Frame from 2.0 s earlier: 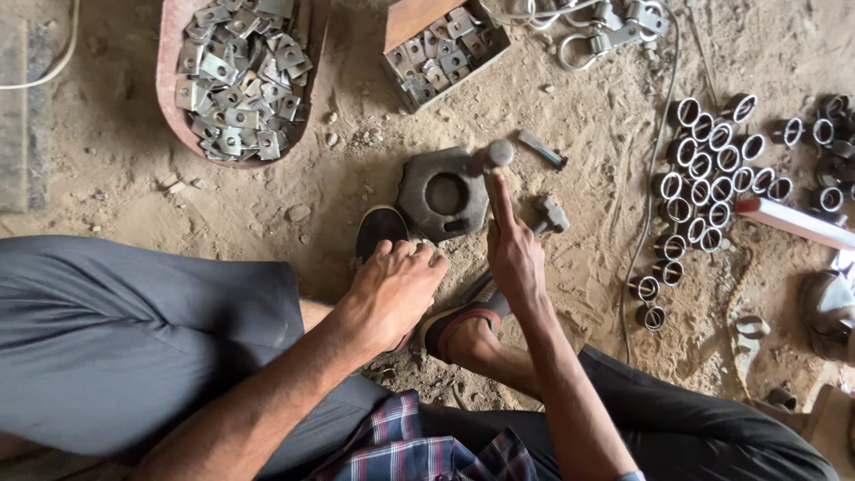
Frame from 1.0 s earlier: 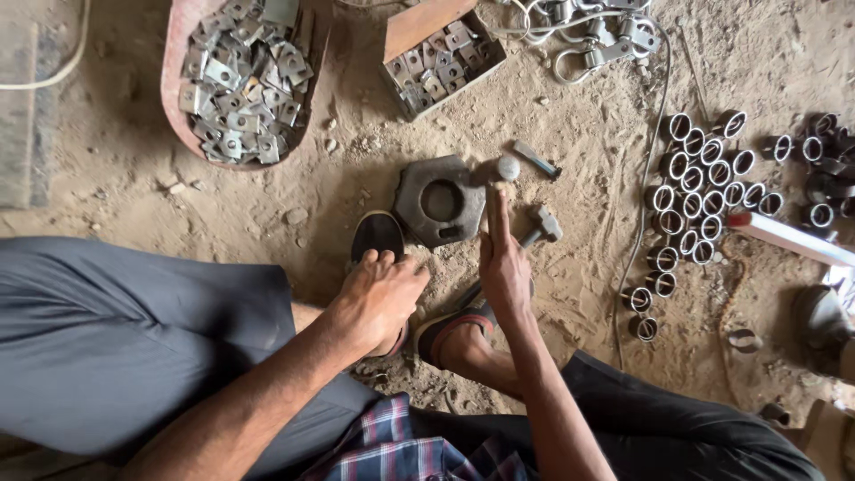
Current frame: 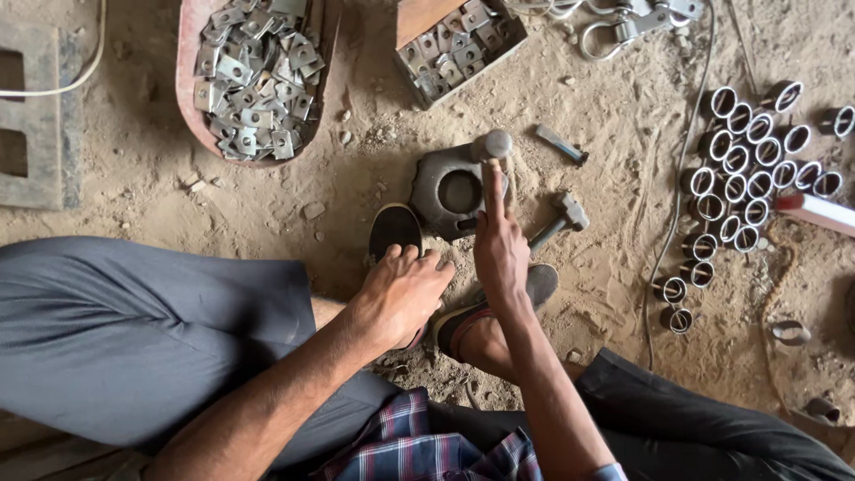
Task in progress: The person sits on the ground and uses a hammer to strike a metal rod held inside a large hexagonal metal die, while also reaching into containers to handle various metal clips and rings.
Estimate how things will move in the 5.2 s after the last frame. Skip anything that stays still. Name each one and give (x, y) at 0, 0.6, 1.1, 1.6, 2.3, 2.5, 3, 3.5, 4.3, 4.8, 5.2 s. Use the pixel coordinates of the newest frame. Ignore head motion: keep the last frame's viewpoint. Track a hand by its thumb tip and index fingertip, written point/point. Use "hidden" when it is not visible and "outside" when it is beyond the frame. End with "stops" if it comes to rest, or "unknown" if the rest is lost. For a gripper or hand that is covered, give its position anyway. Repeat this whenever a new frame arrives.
wooden-handled hammer: (493, 184) (496, 195) (498, 193) (487, 204) (502, 244) (510, 216) (518, 229) (529, 210) (514, 247) (460, 219) (457, 216)
left hand: (435, 300)/(440, 270) (442, 305)/(451, 264) (433, 304)/(442, 268) (438, 289)/(446, 254) (432, 294)/(436, 260) (413, 285)/(418, 264) (425, 290)/(430, 254) (424, 296)/(429, 263) (417, 300)/(426, 267) (418, 301)/(428, 260) (414, 299)/(424, 259)
right hand: (485, 210)/(502, 165) (492, 224)/(508, 180) (495, 222)/(507, 175) (495, 231)/(492, 188) (502, 273)/(508, 224) (509, 249)/(520, 198) (505, 256)/(526, 214) (510, 238)/(536, 192) (503, 289)/(530, 241) (478, 250)/(480, 231) (563, 168)/(575, 146)

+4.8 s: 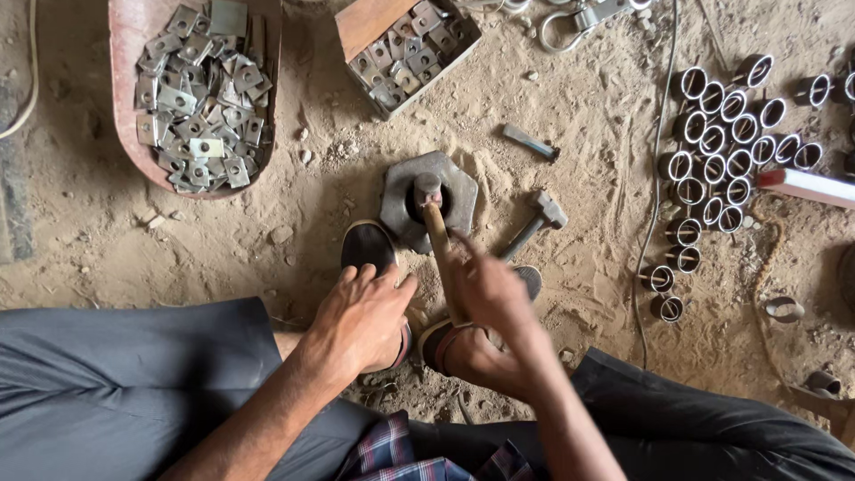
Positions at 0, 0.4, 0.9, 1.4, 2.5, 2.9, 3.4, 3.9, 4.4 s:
short steel chisel: (530, 142) (530, 142) (525, 144) (550, 238) (461, 195) (467, 230) (457, 189) (457, 242) (475, 179)
right hand: (460, 257)/(461, 237) (540, 163)/(550, 139) (540, 171)/(551, 161) (555, 246)/(562, 232) (469, 202)/(465, 179) (484, 231)/(475, 205) (472, 183)/(465, 167) (474, 249)/(472, 227) (503, 187)/(494, 166)

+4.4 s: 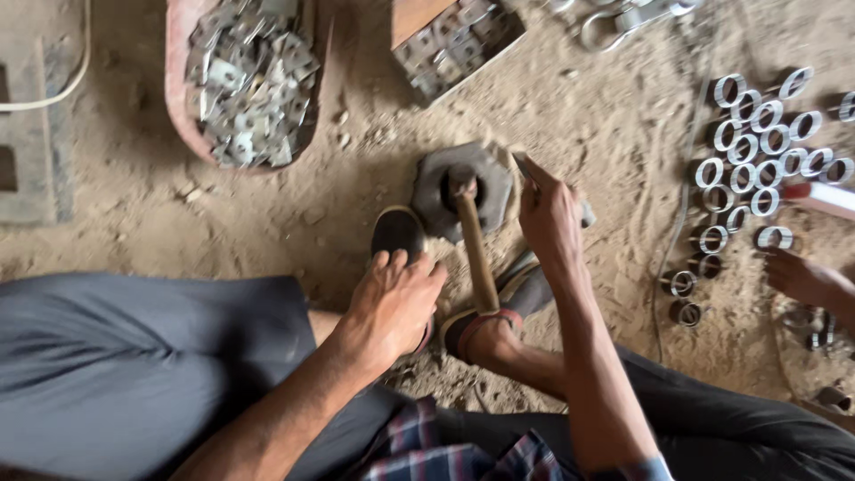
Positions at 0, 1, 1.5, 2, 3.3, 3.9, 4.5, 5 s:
short steel chisel: (526, 170) (496, 228) (512, 172) (476, 162) (486, 205) (493, 203) (507, 185) (491, 180)
left hand: (430, 305)/(432, 277) (430, 307)/(438, 266) (425, 299)/(431, 267) (428, 298)/(433, 260) (425, 290)/(430, 263) (429, 293)/(435, 264) (424, 298)/(434, 260) (432, 313)/(435, 279)
right hand: (533, 183)/(525, 161) (495, 235)/(488, 210) (520, 188)/(509, 167) (482, 170)/(473, 150) (487, 217)/(482, 191) (499, 222)/(493, 199) (513, 185)/(509, 197) (494, 190)/(488, 170)

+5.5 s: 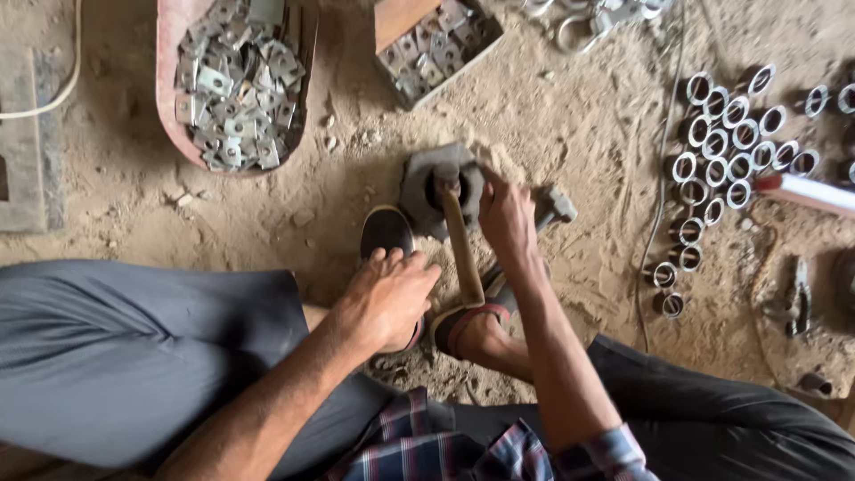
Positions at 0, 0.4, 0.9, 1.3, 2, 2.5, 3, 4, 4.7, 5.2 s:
short steel chisel: (485, 175) (484, 190) (475, 178) (475, 162) (480, 180) (475, 195) (475, 155) (462, 160) (514, 209) (495, 180)
left hand: (424, 306)/(425, 277) (425, 298)/(434, 261) (420, 298)/(429, 259) (417, 297)/(418, 270) (427, 301)/(432, 267) (422, 310)/(432, 267) (413, 300)/(416, 276) (394, 285)/(408, 266) (414, 312)/(421, 274) (404, 308)/(415, 268)
right hand: (491, 181)/(484, 164) (487, 200)/(480, 179) (488, 191)/(477, 169) (482, 174)/(473, 155) (482, 184)/(471, 165) (482, 213)/(469, 186) (479, 148)/(470, 157) (471, 166)/(455, 150) (511, 212)/(503, 202) (504, 187)/(481, 156)

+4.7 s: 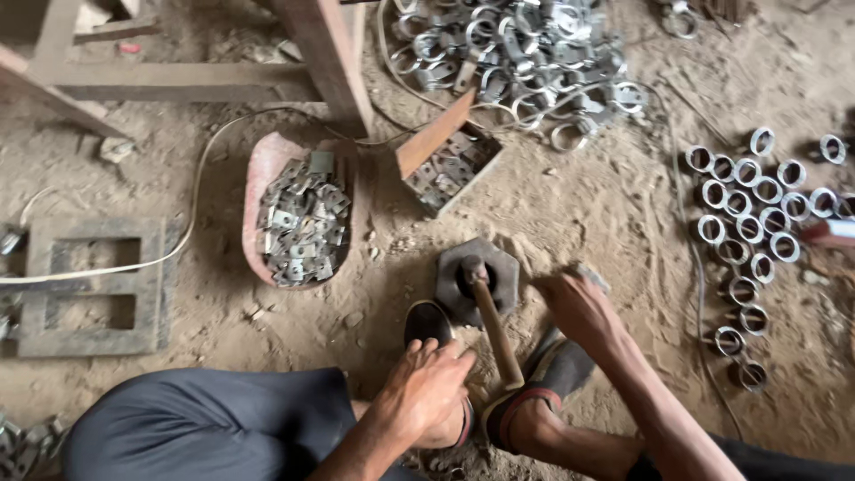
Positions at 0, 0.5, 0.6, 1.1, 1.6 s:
short steel chisel: (540, 282) (513, 260) (536, 259) (545, 257) (532, 276)
right hand: (537, 285)/(528, 278) (522, 264)/(497, 244) (540, 271)/(526, 250) (550, 286)/(557, 271) (528, 293)/(533, 295)

